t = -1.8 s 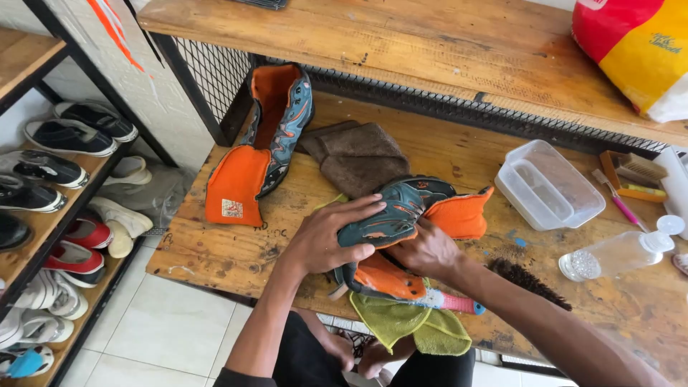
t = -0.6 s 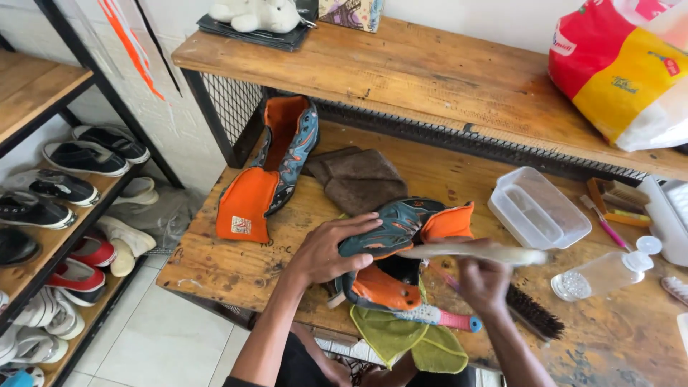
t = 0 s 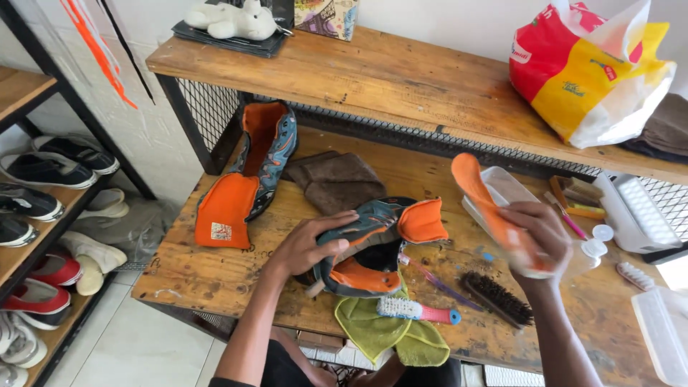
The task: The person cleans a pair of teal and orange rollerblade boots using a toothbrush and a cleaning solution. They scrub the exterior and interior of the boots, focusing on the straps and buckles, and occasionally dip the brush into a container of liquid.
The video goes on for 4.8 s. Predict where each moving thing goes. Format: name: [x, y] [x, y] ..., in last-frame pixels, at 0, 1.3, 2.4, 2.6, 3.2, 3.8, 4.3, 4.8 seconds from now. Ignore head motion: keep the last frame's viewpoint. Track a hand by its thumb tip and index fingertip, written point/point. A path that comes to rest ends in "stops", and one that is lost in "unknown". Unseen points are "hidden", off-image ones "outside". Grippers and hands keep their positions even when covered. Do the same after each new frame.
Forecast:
teal and orange boot: [365, 245] [388, 268] [395, 241] [399, 240] [379, 258] [366, 264] stops
teal and orange boot: [253, 170] [254, 170] [265, 177] [263, 174] [281, 179] [279, 168] stops
orange insole: [500, 215] [410, 169] stops
left hand: [346, 243]/[358, 216] [339, 275]/[363, 230] [339, 266]/[353, 239] [342, 278]/[351, 249] [334, 261]/[349, 226] [269, 156]/[260, 150] [246, 162]/[244, 156] [247, 161]/[245, 154]
right hand: [501, 221]/[501, 214] [266, 144]/[273, 156] [281, 144]/[282, 142] [272, 142]/[271, 141] [283, 158]/[276, 150] [271, 160]/[273, 158] [273, 175]/[265, 161] [273, 168]/[271, 168]

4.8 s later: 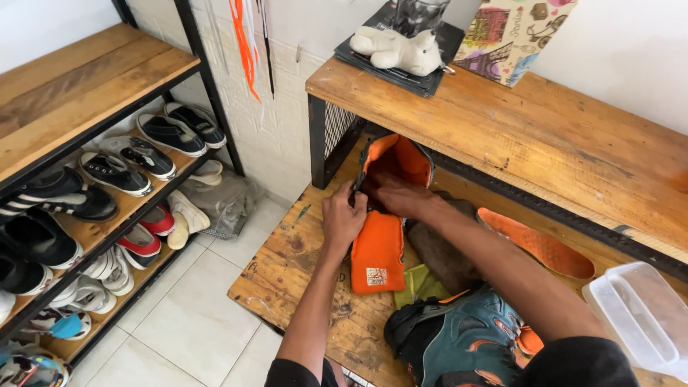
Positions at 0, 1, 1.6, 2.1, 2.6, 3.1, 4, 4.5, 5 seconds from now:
left hand: [357, 193]/[354, 182] [366, 194]/[359, 178] [365, 195]/[360, 179] [368, 195]/[361, 179] [368, 196]/[361, 180] [370, 198]/[362, 181] [371, 198]/[367, 172] [371, 197]/[367, 172] [360, 195]/[366, 173]
right hand: [374, 198]/[370, 195] [370, 203]/[379, 190] [370, 180]/[377, 171] [365, 183]/[374, 177] [375, 183]/[385, 165] [388, 184]/[388, 170] [392, 191]/[391, 176] [388, 192]/[383, 184] [392, 170]/[397, 164]

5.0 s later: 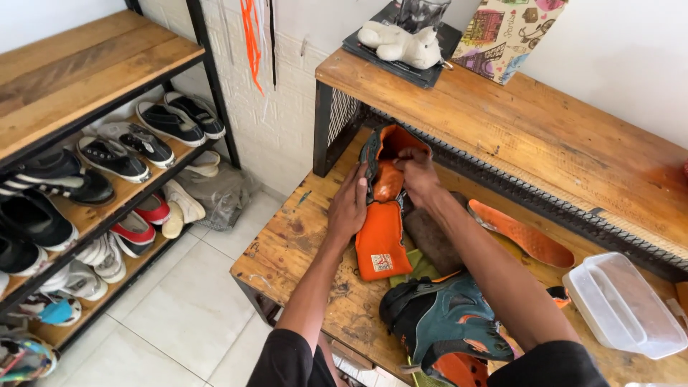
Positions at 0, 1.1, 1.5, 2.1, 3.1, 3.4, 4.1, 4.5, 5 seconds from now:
teal and orange boot: [449, 325] [449, 325] [449, 325] [462, 299] [473, 324] stops
orange insole: [387, 181] [518, 208] [495, 194] stops
blue and red scrub brush: hidden outside outside [488, 384] hidden hidden hidden outside outside
left hand: [361, 180]/[367, 159] [352, 180]/[350, 168] [363, 234]/[363, 208] [479, 324]/[483, 280] outside/[499, 324] [482, 386]/[494, 317] [479, 382]/[494, 317] [489, 378]/[495, 313] [480, 383]/[492, 317]
right hand: [390, 161]/[395, 155] [555, 208]/[554, 196] [556, 324]/[565, 332] outside/[495, 380] [460, 379]/[454, 359] outside outside/[457, 371] outside [447, 381]/[436, 365]

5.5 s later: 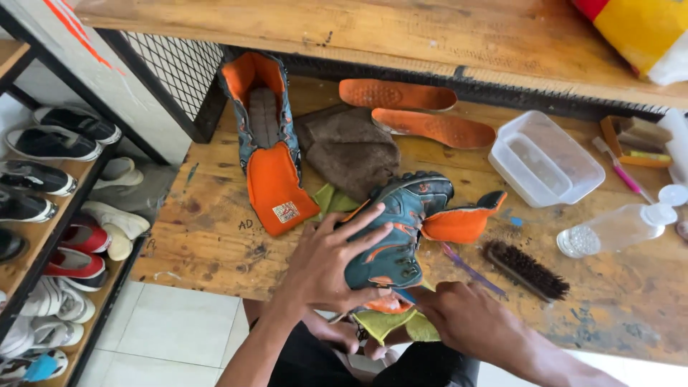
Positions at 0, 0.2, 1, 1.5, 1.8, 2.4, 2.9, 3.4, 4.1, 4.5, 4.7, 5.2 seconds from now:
teal and orange boot: [392, 236] [393, 233] [392, 235] [392, 237] [395, 236] [398, 241] [384, 249] [368, 260] [389, 247] [421, 229] [452, 243] [459, 234]
blue and red scrub brush: [406, 297] [407, 300] [411, 316] [402, 300] [410, 294] [409, 319] [398, 321] hidden hidden [450, 251] [446, 310] hidden
left hand: [387, 293]/[394, 225] [388, 292]/[393, 222] [389, 294]/[393, 225] [396, 293]/[394, 223] [400, 293]/[396, 225] [399, 297]/[397, 224] [422, 211]/[393, 195] [347, 267]/[336, 185] [417, 337]/[345, 256] [392, 327]/[380, 245] [428, 308]/[406, 259] [430, 282]/[412, 253]
right hand: [418, 310]/[401, 294] [374, 309]/[364, 300] [428, 347]/[407, 315] [379, 343]/[382, 287] [376, 369]/[394, 281] [416, 329]/[396, 302] [409, 338]/[391, 301] [436, 323]/[431, 307] [429, 296]/[431, 278] [446, 266]/[454, 243] [440, 321]/[435, 308] [398, 281]/[394, 257]

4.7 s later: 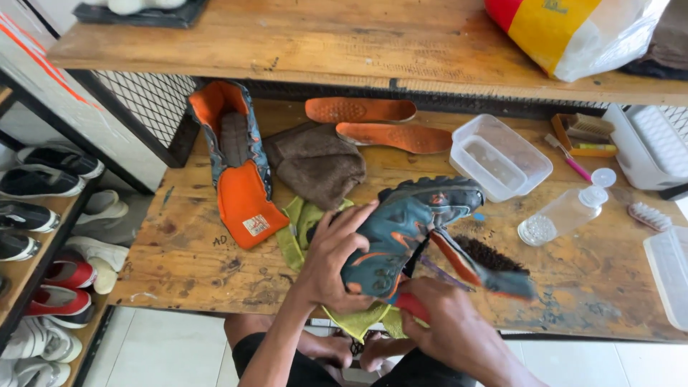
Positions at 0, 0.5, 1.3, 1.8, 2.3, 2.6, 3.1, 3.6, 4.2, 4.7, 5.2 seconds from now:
teal and orange boot: [403, 236] [409, 227] [407, 225] [399, 216] [406, 217] [397, 214] [395, 221] [390, 217] [385, 219] [381, 221] [330, 224]
blue and red scrub brush: [411, 303] hidden hidden [363, 293] hidden hidden hidden [375, 293] [363, 291] [358, 298] hidden
left hand: [383, 297]/[364, 256] [383, 273]/[371, 250] [381, 274]/[372, 248] [368, 264]/[368, 233] [384, 261]/[379, 229] [376, 264]/[375, 228] [376, 271]/[375, 227] [365, 264]/[369, 221] [351, 265]/[361, 218] [323, 274]/[340, 214] [304, 323]/[266, 220]
right hand: [406, 313]/[401, 303] [365, 280]/[359, 257] [374, 349]/[361, 285] [374, 306]/[364, 333] [363, 284]/[355, 265] [375, 342]/[372, 292] [402, 295]/[378, 284] [404, 306]/[382, 293] [384, 339]/[369, 278] [393, 329]/[368, 295] [293, 190]/[282, 195]

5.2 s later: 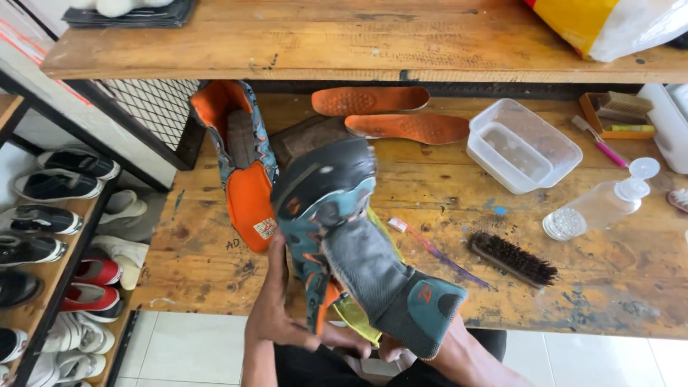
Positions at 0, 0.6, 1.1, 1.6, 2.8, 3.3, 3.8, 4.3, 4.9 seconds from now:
teal and orange boot: [339, 231] [306, 266] [288, 242] [286, 241] [277, 250] [298, 261] [303, 277] [311, 303] [302, 299]
blue and red scrub brush: hidden hidden [523, 148] [513, 149] [489, 217] [355, 282] hidden hidden hidden
left hand: [315, 337]/[271, 229] [303, 261]/[244, 221] [293, 255]/[219, 207] [294, 230]/[185, 194] [267, 243]/[221, 239] [295, 272]/[292, 266] unknown
right hand: [299, 193]/[288, 199] [376, 349]/[345, 327] [531, 161]/[533, 149] [532, 154]/[526, 149] [519, 246]/[501, 243] [374, 382]/[373, 351] [390, 348]/[378, 296] [381, 359]/[380, 292] [362, 367]/[382, 309]

